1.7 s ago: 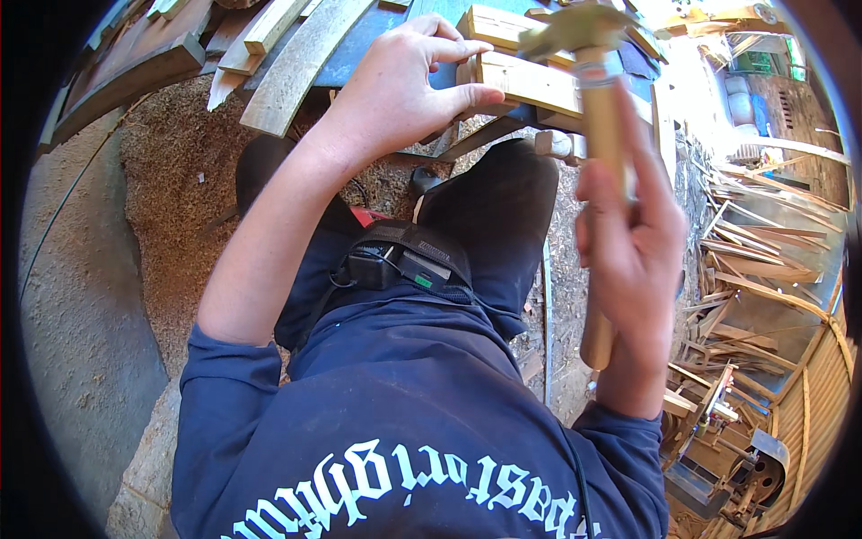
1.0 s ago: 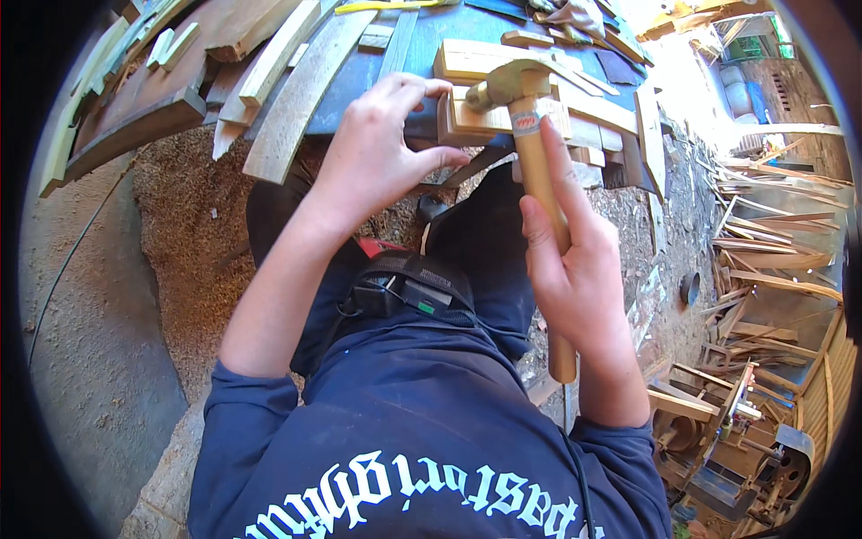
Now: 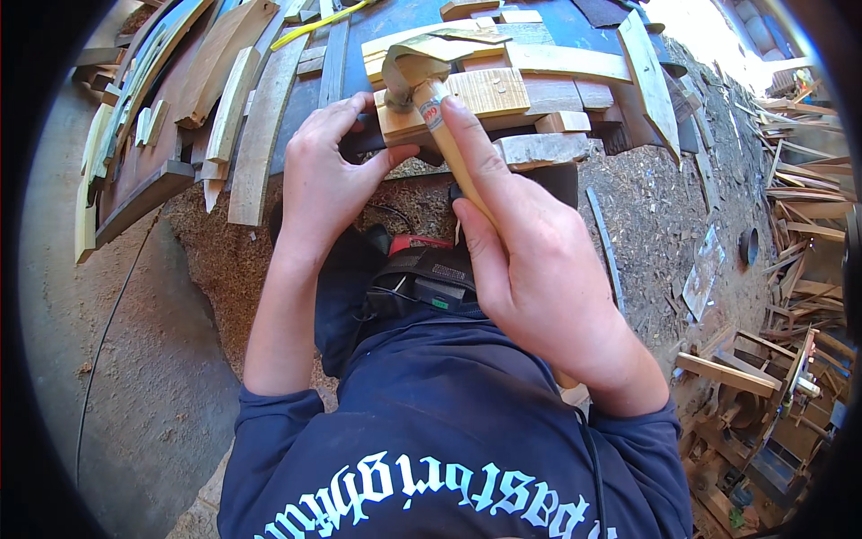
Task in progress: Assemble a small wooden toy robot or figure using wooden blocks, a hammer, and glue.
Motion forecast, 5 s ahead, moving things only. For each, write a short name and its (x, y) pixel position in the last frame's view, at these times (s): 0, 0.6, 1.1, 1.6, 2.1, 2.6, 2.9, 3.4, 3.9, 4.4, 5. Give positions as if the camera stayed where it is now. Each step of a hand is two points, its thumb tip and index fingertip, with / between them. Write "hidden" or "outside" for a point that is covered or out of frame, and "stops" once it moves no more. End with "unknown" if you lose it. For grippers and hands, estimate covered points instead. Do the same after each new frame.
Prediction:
claw hammer with wooden handle: (455, 155) (551, 119) (468, 165) (646, 172) (675, 205) (709, 211) (697, 82) (632, 27) (646, 46) stops
wooden block robot figure: (523, 81) (519, 68) (536, 58) (529, 56) (504, 74) (524, 71) (536, 61) (533, 47) outside outside outside
left hand: (412, 152)/(365, 101) (424, 138)/(381, 84) (431, 130)/(386, 78) (418, 88)/(380, 56) (420, 127)/(409, 59) (513, 163)/(554, 85) (501, 114)/(531, 70) (469, 114)/(521, 55) (352, 28)/outside (307, 37)/outside (394, 102)/(370, 62)
right hand: (480, 215)/(458, 115) (548, 159)/(569, 45) (484, 191)/(476, 91) (636, 206)/(669, 102) (673, 228)/(695, 157) (699, 218)/(730, 187) (687, 86)/(690, 50) (630, 37)/(626, 31) (532, 10)/outside (468, 1)/outside (493, 12)/outside

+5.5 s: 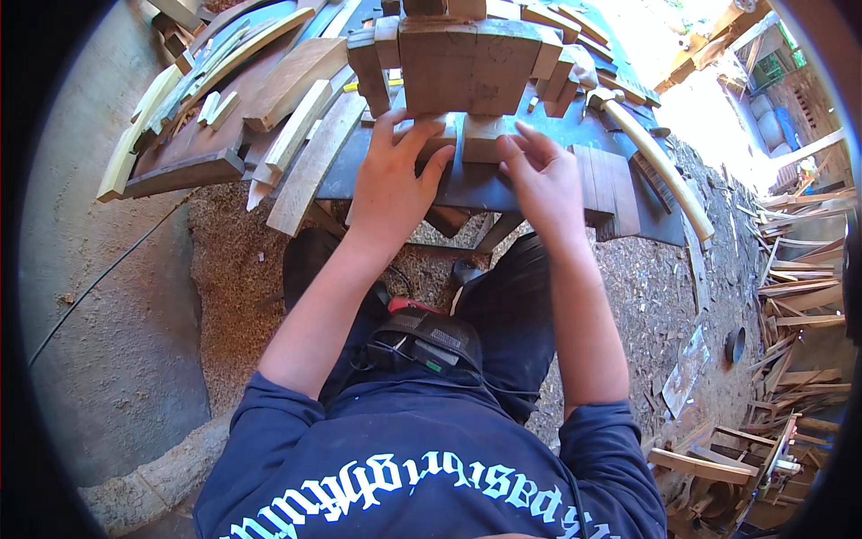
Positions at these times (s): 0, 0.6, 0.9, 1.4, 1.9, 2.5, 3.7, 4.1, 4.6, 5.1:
left hand: (446, 153)/(438, 128) (447, 147)/(430, 121) (441, 151)/(406, 115) (438, 159)/(403, 111) (411, 167)/(393, 128) (423, 149)/(415, 119) (405, 176)/(396, 161) (405, 167)/(394, 146) (398, 176)/(392, 153) (396, 175)/(389, 153)
right hand: (501, 139)/(517, 128) (502, 126)/(506, 130) (505, 126)/(505, 127) (506, 133)/(513, 117) (542, 124)/(543, 109) (514, 66)/(522, 35) (496, 61)/(507, 21) (491, 73)/(508, 28) (493, 66)/(511, 22) (489, 58)/(500, 26)

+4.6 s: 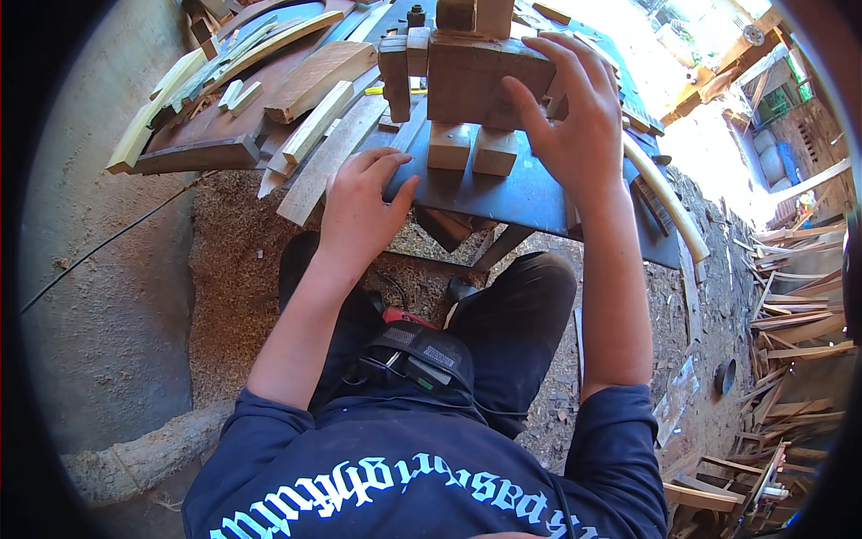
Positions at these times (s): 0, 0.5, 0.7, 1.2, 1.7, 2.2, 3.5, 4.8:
wooden block robot figure: (482, 81) (477, 78) (478, 85) (477, 81) (476, 78) (535, 102) (423, 74) (467, 50)
left hand: (410, 181)/(406, 158) (408, 180)/(403, 158) (409, 180)/(404, 158) (406, 179)/(401, 157) (405, 172)/(398, 152) (439, 142)/(452, 125) (445, 126)/(433, 95) (474, 72)/(453, 69)
right hand: (512, 82)/(531, 43) (509, 75)/(521, 46) (512, 80)/(525, 58) (520, 63)/(538, 48) (491, 74)/(525, 39) (578, 123)/(600, 91) (441, 205)/(465, 133) (587, 141)/(599, 93)

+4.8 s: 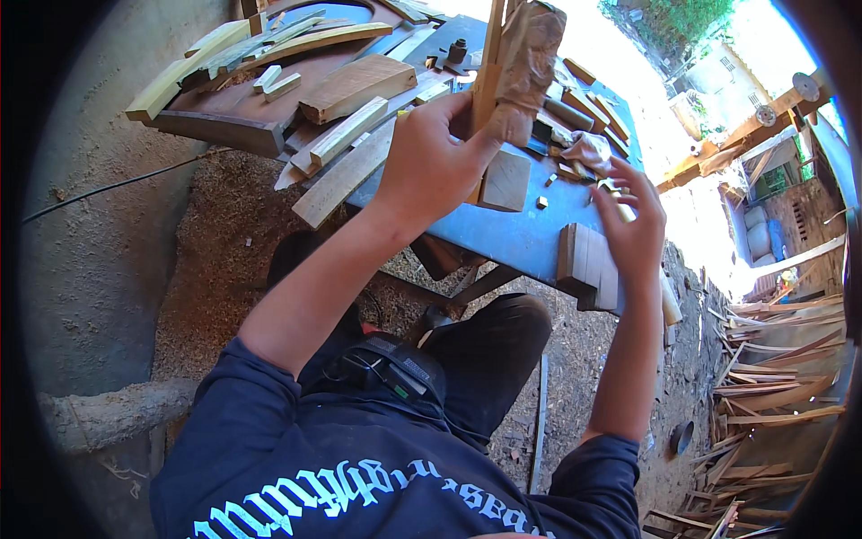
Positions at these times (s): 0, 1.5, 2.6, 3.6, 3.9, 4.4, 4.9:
claw hammer with wooden handle: (652, 249) (652, 249) (652, 249) (652, 249) (652, 249) (652, 249) (638, 231)
wooden block robot figure: (509, 101) (561, 133) (483, 124) (490, 131) (487, 133) (485, 143) (460, 102)
left hand: (511, 124)/(490, 114) (538, 178)/(516, 139) (484, 163)/(488, 139) (484, 172)/(488, 154) (485, 174)/(486, 166) (486, 193)/(487, 179) (463, 134)/(439, 100)
right hand: (590, 201)/(611, 160) (493, 248)/(524, 206) (477, 257)/(480, 199) (470, 256)/(486, 209) (467, 257)/(477, 203) (466, 271)/(490, 216) (623, 219)/(643, 210)

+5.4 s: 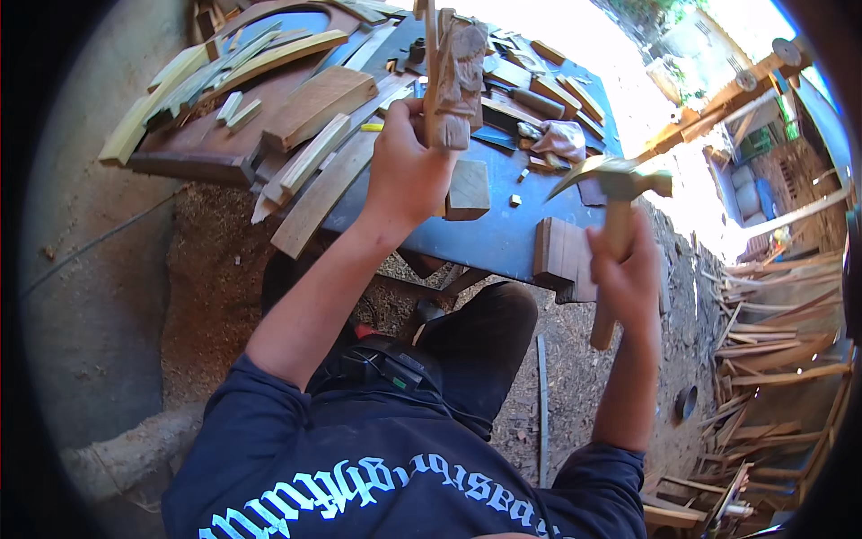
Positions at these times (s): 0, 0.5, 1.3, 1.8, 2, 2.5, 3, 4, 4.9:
claw hammer with wooden handle: (616, 236) (529, 286) (548, 282) (541, 317) (526, 336) (488, 357) (487, 364) (485, 363) (493, 354)
wooden block robot figure: (453, 94) (453, 74) (484, 166) (484, 190) (480, 191) (478, 200) (476, 206) (469, 204) (468, 203)
left hand: (463, 128)/(431, 114) (470, 95)/(431, 84) (473, 217)/(455, 181) (440, 267)/(437, 210) (438, 270)/(423, 210) (439, 279)/(424, 233) (441, 282)/(431, 233) (438, 284)/(430, 230) (436, 280)/(426, 228)
right hand: (592, 233)/(604, 221) (496, 294)/(495, 263) (535, 256)/(535, 252) (514, 304)/(508, 282) (500, 320)/(493, 292) (482, 328)/(470, 304) (481, 324)/(469, 312) (490, 332)/(477, 321) (494, 326)/(482, 301)

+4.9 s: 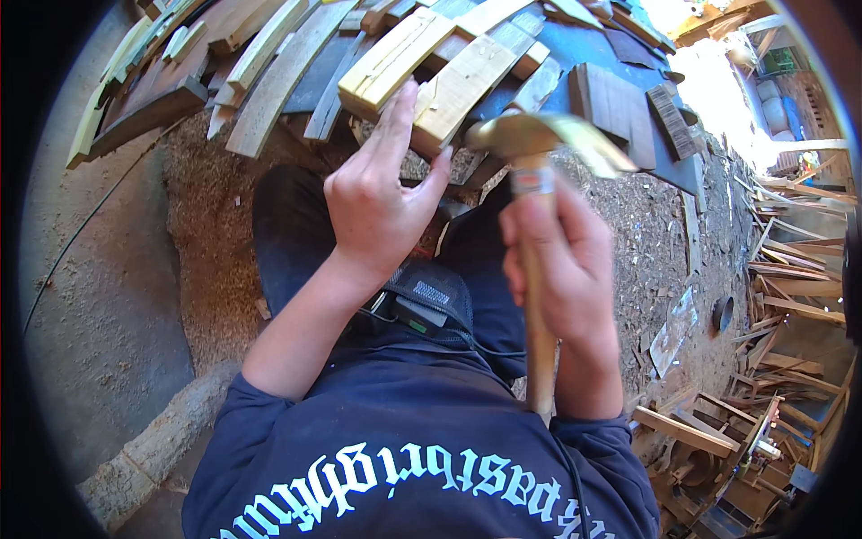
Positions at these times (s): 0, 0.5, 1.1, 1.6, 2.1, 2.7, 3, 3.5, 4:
claw hammer with wooden handle: (537, 236) (523, 236) (536, 261) (525, 258) (555, 269) (546, 289) (572, 271) (658, 157) (574, 70)
wooden block robot figure: (471, 40) (477, 40) (469, 47) (473, 48) (475, 46) (483, 54) (463, 43) outside outside
left hand: (445, 149)/(417, 77) (438, 154)/(413, 82) (444, 170)/(424, 100) (442, 169)/(427, 98) (436, 171)/(413, 90) (456, 97)/(431, 41) (453, 56)/outside outside (439, 19)/outside
right hand: (534, 195)/(510, 167) (522, 200)/(496, 182) (532, 232)/(512, 198) (517, 235)/(502, 202) (543, 245)/(524, 210) (542, 260)/(529, 229) (563, 270)/(581, 206) (625, 126)/(651, 99) (549, 39)/(588, 25)

